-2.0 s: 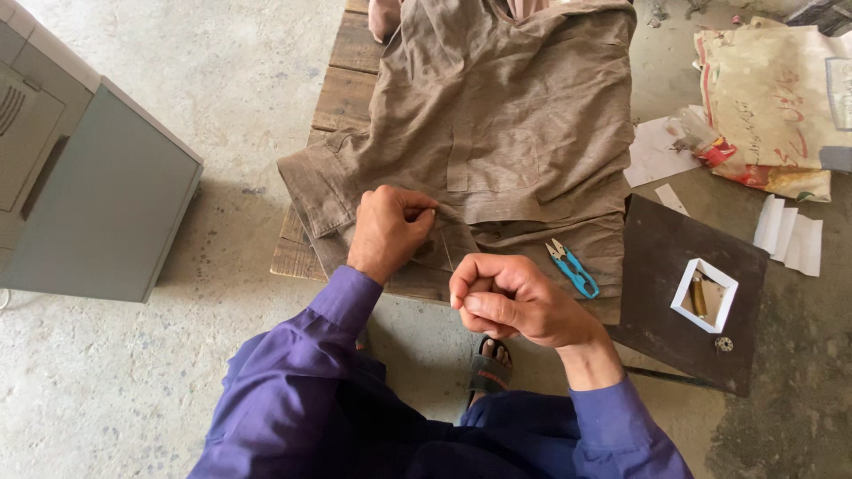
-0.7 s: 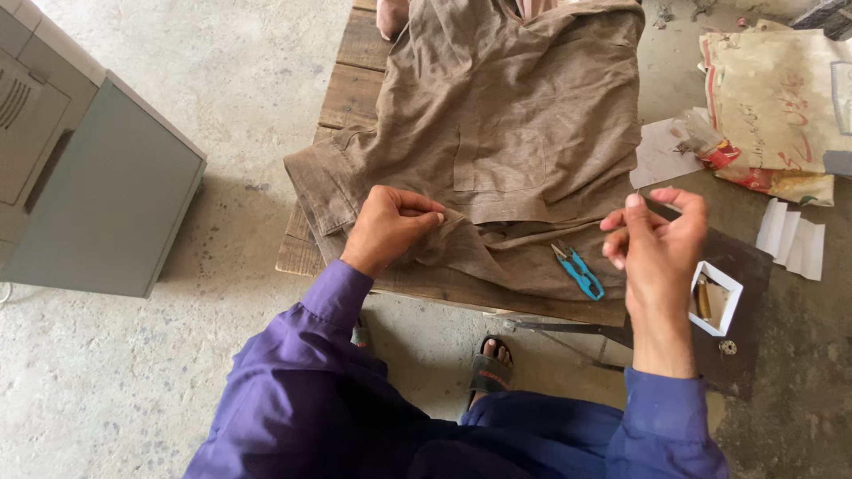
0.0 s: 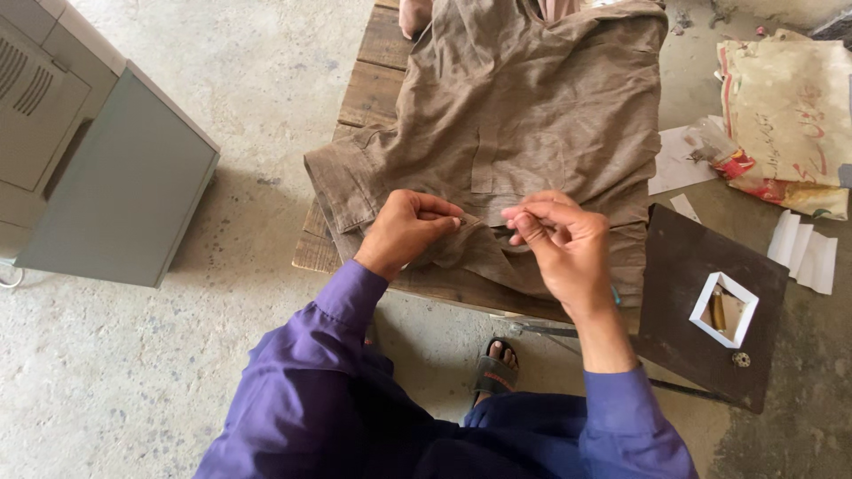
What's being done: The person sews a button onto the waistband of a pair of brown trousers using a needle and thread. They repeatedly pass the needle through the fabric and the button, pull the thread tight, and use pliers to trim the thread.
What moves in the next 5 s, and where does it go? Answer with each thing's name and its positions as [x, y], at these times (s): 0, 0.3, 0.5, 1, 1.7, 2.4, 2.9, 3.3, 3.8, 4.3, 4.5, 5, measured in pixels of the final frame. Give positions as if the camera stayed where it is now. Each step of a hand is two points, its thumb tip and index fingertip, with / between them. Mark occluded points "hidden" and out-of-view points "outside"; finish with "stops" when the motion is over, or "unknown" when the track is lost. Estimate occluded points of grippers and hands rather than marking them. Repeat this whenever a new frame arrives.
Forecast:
sewing needle with thread: [511, 217] [480, 219] [473, 217] [468, 216] [465, 216] [465, 216] [464, 218] [464, 220] [461, 222] stops
right hand: [516, 218]/[508, 213] [491, 217]/[496, 202] [487, 215]/[491, 210] [478, 215]/[484, 212] [474, 213]/[481, 210] [472, 215]/[478, 212] [471, 216]/[477, 212] [469, 219]/[479, 221] [466, 222]/[478, 228] [460, 227]/[473, 233] stops

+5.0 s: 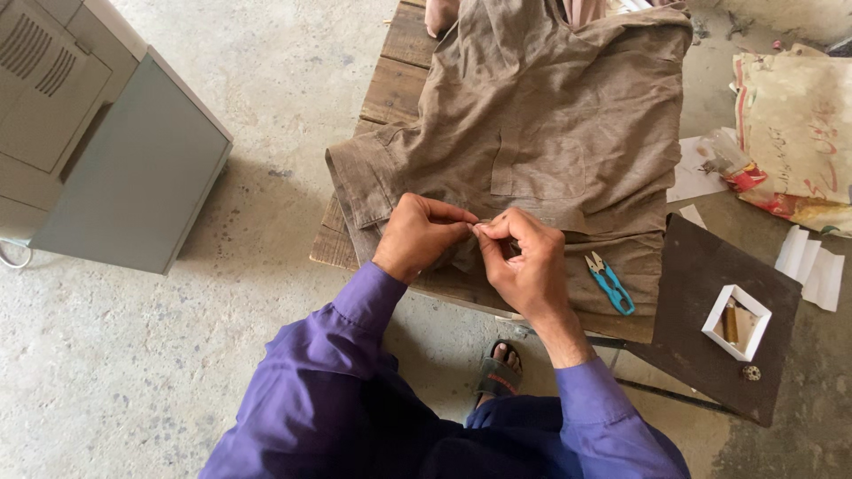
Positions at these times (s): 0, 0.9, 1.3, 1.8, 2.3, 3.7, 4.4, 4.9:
sewing needle with thread: [474, 225] [481, 221] [473, 223] [474, 226] [513, 202] [512, 231] hidden hidden
left hand: [468, 228]/[471, 224] [464, 222]/[464, 216] [466, 222]/[468, 216] [470, 226]/[473, 222] [477, 228]/[478, 219] [496, 260]/[498, 257] [502, 265]/[516, 257] [504, 277]/[517, 266]
right hand: [477, 230]/[490, 233] [489, 219]/[492, 217] [478, 225]/[482, 220] [476, 228]/[477, 225] [518, 206]/[513, 196] [506, 217]/[516, 224] [666, 172]/[656, 179] [736, 191]/[730, 204]

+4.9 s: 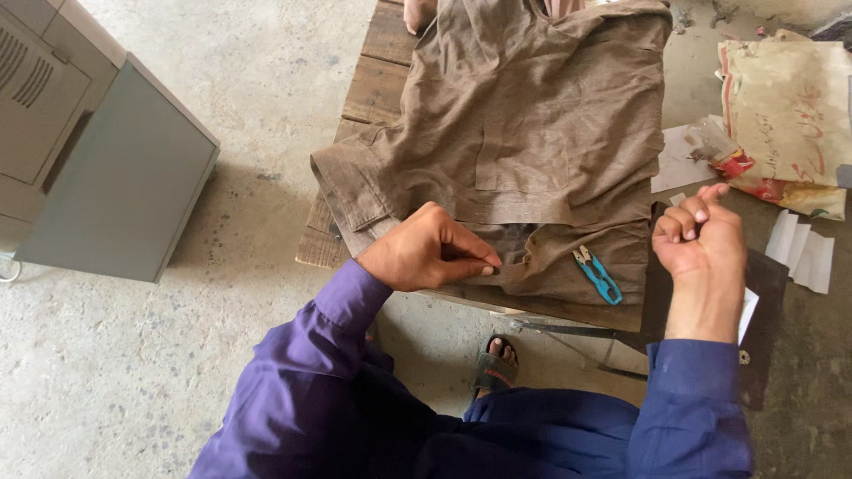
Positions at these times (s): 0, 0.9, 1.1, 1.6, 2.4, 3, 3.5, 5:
sewing needle with thread: hidden hidden hidden [666, 165] [562, 168] [544, 159] [513, 197] [502, 220]
left hand: [487, 271]/[500, 261] [484, 276]/[498, 268] [485, 271]/[498, 259] [479, 270]/[493, 249] [480, 261]/[492, 249] [475, 254]/[483, 242] [465, 240]/[481, 222] [463, 250]/[477, 230]
right hand: [720, 178]/[715, 191] [726, 174]/[721, 178] [725, 173]/[726, 177] [676, 166]/[675, 159] [567, 159]/[554, 155] [553, 166]/[542, 153] [522, 196]/[515, 188] [518, 220]/[522, 212]

